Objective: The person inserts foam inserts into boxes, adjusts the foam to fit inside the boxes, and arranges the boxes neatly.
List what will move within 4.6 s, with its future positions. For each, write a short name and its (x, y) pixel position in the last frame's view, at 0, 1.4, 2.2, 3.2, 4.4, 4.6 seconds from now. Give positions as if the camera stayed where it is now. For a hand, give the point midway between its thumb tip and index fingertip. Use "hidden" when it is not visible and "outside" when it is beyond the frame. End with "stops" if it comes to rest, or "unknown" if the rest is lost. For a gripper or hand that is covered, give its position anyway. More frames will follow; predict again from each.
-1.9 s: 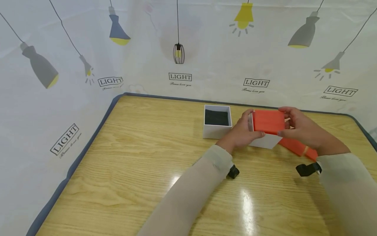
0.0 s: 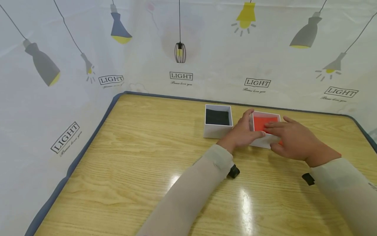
right hand: (265, 136) (293, 124) (300, 126) (296, 136) (295, 144) (295, 145)

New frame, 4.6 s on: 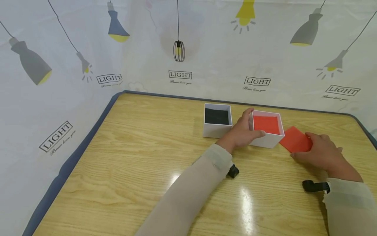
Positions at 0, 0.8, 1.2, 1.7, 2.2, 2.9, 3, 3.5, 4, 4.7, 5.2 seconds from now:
red foam square: (296, 140) (295, 140) (297, 139) (300, 135) (307, 128) (285, 122) (281, 122) (271, 120) (268, 120) stops
right hand: (295, 145) (293, 143) (295, 143) (298, 137) (306, 130) (284, 125) (281, 124) (271, 121) (268, 121) (269, 125) (260, 134)

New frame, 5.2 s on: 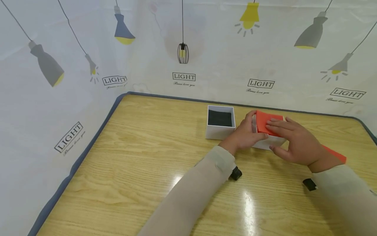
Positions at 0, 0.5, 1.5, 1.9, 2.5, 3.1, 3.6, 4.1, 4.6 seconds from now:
red foam square: (334, 155) (334, 155) (334, 155) (334, 155) (334, 155) (334, 155) (329, 160) (329, 159) (324, 158)
right hand: (263, 136) (265, 138) (262, 138) (263, 137) (293, 128) (313, 139) (326, 156) (327, 161) (324, 160)

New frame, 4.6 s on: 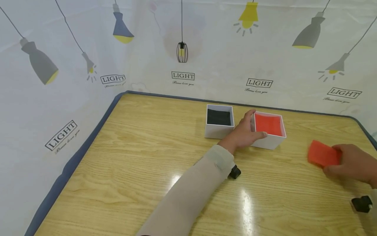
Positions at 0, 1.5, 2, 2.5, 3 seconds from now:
red foam square: (324, 155) (271, 123) (270, 122) (268, 123) (267, 124)
right hand: (321, 158) (271, 122) (268, 123) (268, 127) (264, 138)

